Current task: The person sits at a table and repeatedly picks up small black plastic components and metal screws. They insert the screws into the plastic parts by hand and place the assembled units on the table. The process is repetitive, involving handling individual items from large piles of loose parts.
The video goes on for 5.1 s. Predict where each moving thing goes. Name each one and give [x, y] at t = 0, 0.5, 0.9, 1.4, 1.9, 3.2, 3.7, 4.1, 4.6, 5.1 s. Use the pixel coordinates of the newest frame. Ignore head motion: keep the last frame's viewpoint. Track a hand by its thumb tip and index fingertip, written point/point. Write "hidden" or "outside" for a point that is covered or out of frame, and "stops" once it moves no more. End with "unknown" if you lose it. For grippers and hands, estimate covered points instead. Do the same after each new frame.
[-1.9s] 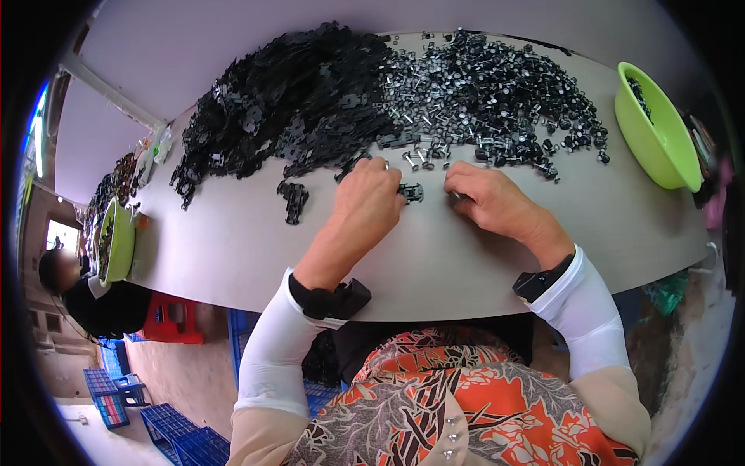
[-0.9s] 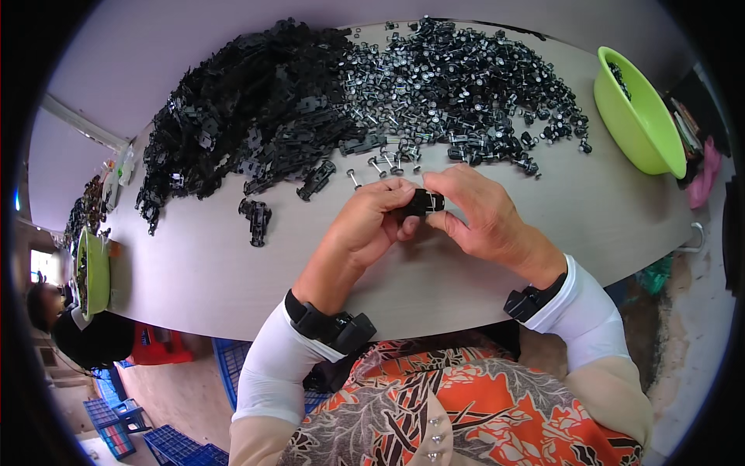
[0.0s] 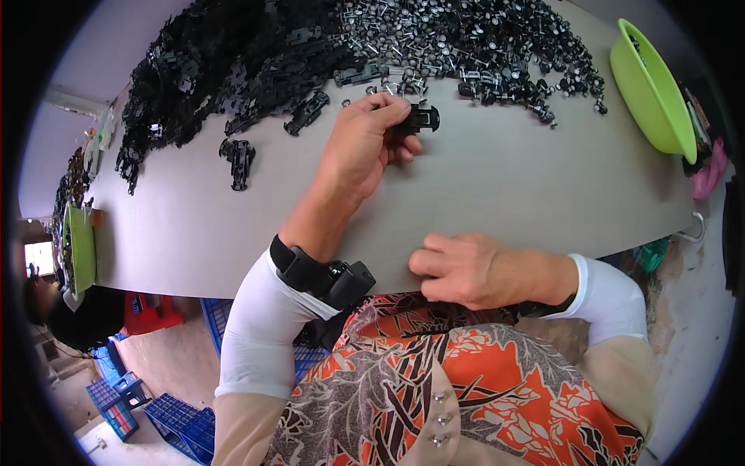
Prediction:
black plastic chassis: [416, 119] [417, 123] [359, 93] [412, 123] [417, 132] [429, 129] [430, 135] [419, 156] [285, 293] hidden
metal axle with wheels: hidden hidden hidden [435, 109] [434, 133] [442, 126] [434, 134] hidden hidden hidden
left hand: [403, 99]/[409, 109] [406, 103]/[410, 112] [346, 79]/[354, 83] [398, 103]/[407, 113] [402, 111]/[410, 118] [406, 107]/[433, 121] [419, 120]/[423, 134] [433, 138]/[415, 140] [296, 308]/[274, 286] [302, 125]/[295, 114]
right hand: [440, 295]/[443, 281] [455, 194]/[452, 171] [413, 160]/[414, 141] [440, 127]/[436, 95] [435, 147]/[434, 124] [457, 126]/[456, 121] [455, 138]/[452, 138] [437, 153]/[418, 127] [478, 86]/[465, 72] [460, 112]/[460, 110]

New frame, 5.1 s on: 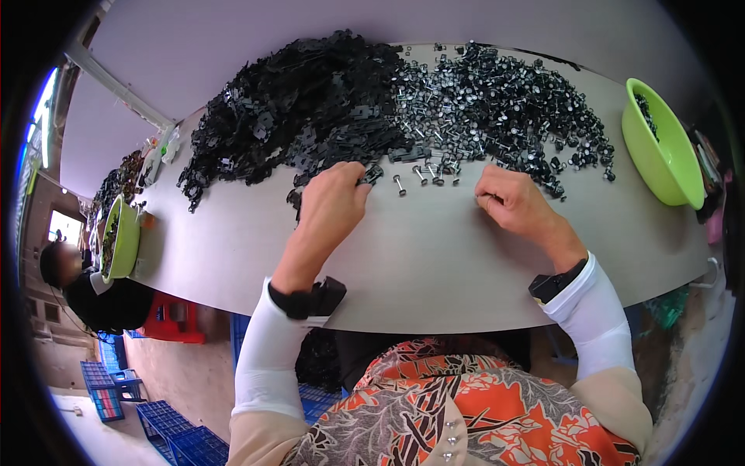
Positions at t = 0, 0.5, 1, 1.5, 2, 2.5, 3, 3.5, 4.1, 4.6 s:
black plastic chassis: [369, 176] [386, 193] [430, 195] [444, 204] [447, 209] [454, 218] [448, 216] [448, 216] [454, 213] [443, 225]
metal axle with wheels: hidden [464, 192] [469, 187] [457, 201] [456, 207] [464, 218] [458, 216] [461, 216] hidden hidden
left hand: [363, 189]/[358, 179] [378, 203]/[382, 177] [439, 211]/[436, 193] [446, 198]/[449, 199] [446, 197]/[442, 204] [452, 208]/[448, 213] [448, 209]/[450, 205] [443, 195]/[451, 202] [445, 198]/[447, 213] [457, 229]/[445, 229]
right hand: [487, 191]/[488, 190] [469, 196]/[456, 183] [470, 201]/[469, 182] [462, 214]/[462, 200] [459, 219]/[457, 196] [469, 222]/[464, 198] [488, 207]/[491, 192] [502, 209]/[494, 203] [473, 220]/[469, 214] [465, 232]/[450, 221]

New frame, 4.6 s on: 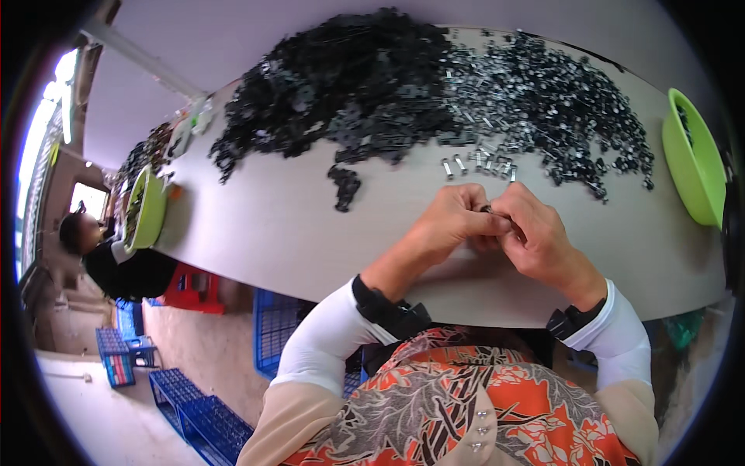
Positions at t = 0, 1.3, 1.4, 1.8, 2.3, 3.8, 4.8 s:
black plastic chassis: [346, 190] [400, 189] [432, 186] [485, 174] [476, 184] [498, 210] [496, 198]
metal axle with wheels: hidden [522, 195] [523, 196] [527, 199] hidden [507, 214] hidden
left hand: [501, 220]/[489, 219] [401, 202]/[390, 188] [432, 201]/[427, 185] [479, 182]/[474, 171] [478, 184]/[477, 175] [497, 194]/[498, 205] [486, 182]/[496, 194]
right hand: [509, 224]/[496, 211] [533, 193]/[533, 184] [522, 191]/[529, 184] [520, 200]/[521, 191] [516, 201]/[515, 181] [555, 186]/[556, 176] [517, 206]/[509, 197]

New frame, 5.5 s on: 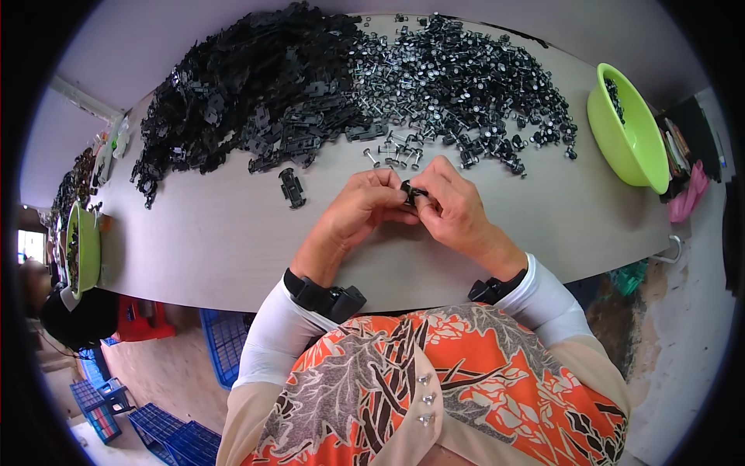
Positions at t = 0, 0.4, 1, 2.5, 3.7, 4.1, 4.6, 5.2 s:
black plastic chassis: [410, 196] [370, 218] hidden hidden hidden hidden hidden hidden
black plastic chassis: [292, 188] [292, 188] [292, 188] [399, 194] [408, 195] [413, 193] [413, 187] [399, 214]
metal axle with wheels: hidden hidden hidden hidden [454, 187] [445, 174] [416, 188] hidden
left hand: [404, 187]/[399, 192] [367, 219]/[349, 213] [257, 253]/[252, 253] [399, 180]/[399, 184] [405, 175]/[409, 182] [396, 160]/[415, 181] [396, 169]/[415, 182] [402, 204]/[398, 209]
right hand: [424, 200]/[415, 188] [417, 197]/[406, 174] [424, 167]/[421, 145] [416, 202]/[408, 180] [462, 176]/[465, 166] [451, 182]/[447, 177] [430, 192]/[424, 190] [411, 216]/[400, 203]

